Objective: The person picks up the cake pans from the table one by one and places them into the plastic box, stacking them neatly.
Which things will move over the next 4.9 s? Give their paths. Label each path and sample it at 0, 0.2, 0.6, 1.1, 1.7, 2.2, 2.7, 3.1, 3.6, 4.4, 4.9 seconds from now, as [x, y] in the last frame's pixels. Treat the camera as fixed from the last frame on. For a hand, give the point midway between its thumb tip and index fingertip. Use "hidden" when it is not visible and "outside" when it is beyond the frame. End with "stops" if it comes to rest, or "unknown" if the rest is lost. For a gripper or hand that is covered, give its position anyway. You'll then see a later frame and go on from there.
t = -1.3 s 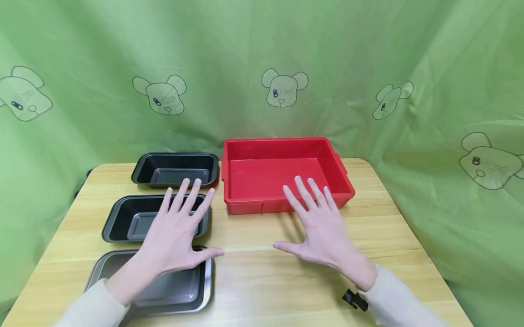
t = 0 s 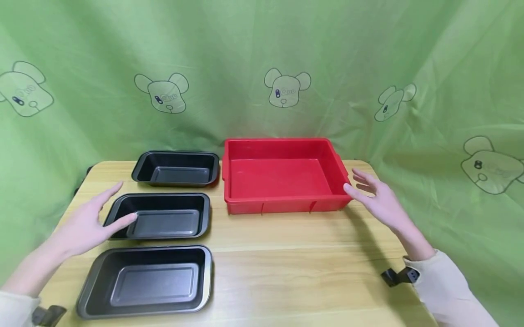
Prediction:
black metal loaf pan: [159, 217] [159, 217] [159, 217] [159, 217] [157, 217] [157, 217] [158, 217] [158, 217] [158, 215] [157, 205] [168, 193]
left hand: [144, 197] [135, 197] [124, 200] [126, 208] [129, 210] [132, 207] [133, 210] [134, 209] [132, 207] [129, 196] [139, 184]

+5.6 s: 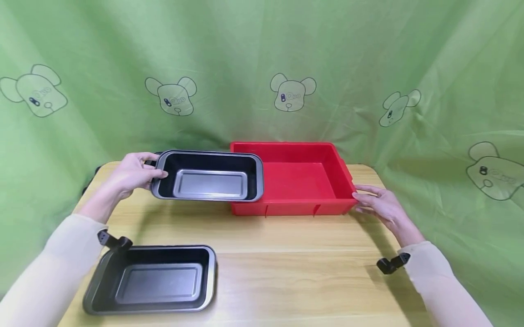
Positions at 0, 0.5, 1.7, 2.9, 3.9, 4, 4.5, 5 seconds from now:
black metal loaf pan: [208, 176] [233, 171] [275, 168] [298, 176] [301, 185] stops
left hand: [180, 167] [206, 162] [247, 160] [273, 170] [277, 177] [277, 178] [276, 182] [273, 176]

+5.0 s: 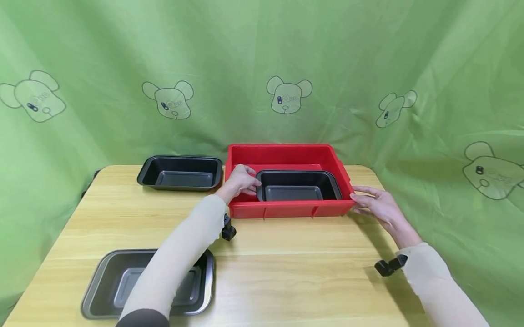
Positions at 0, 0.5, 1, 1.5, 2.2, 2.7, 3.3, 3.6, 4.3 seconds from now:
left hand: [271, 178] [260, 172] [239, 173] [214, 179] [172, 200] [139, 224] [130, 249] [132, 255] [131, 259]

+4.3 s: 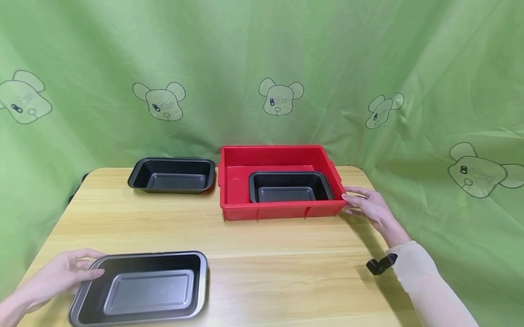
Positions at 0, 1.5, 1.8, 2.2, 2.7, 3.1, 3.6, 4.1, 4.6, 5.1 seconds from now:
black metal loaf pan: [140, 288] hidden [165, 261] [175, 246] [188, 234] [204, 222] [226, 205] [248, 192] [263, 182] [274, 177]

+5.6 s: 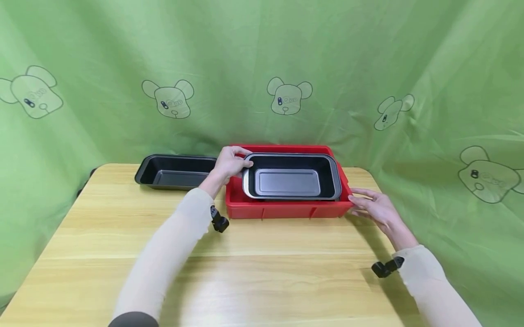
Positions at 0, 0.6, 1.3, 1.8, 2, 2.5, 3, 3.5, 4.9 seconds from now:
black metal loaf pan: [292, 177] [296, 181] [300, 182] [296, 184] stops
left hand: [266, 160] [272, 164] [276, 167] [275, 169] [276, 168] [274, 170] [266, 164] [251, 157] [178, 152]

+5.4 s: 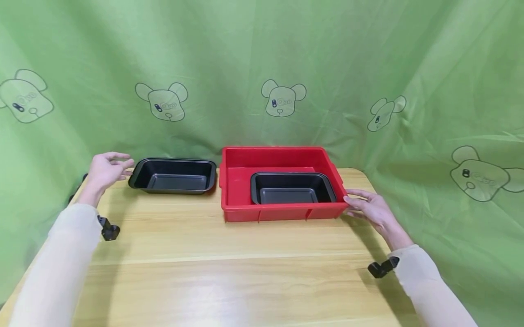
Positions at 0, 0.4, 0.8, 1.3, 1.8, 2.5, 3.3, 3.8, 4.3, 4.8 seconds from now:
black metal loaf pan: [174, 175] [174, 175] [174, 175] [173, 176] [175, 177] [176, 178] [176, 180] [174, 185] [169, 188] [163, 191]
left hand: [149, 159] [141, 166] [147, 169] [154, 170] [154, 172] [156, 177] [155, 181] [151, 184] [144, 188] [140, 192]

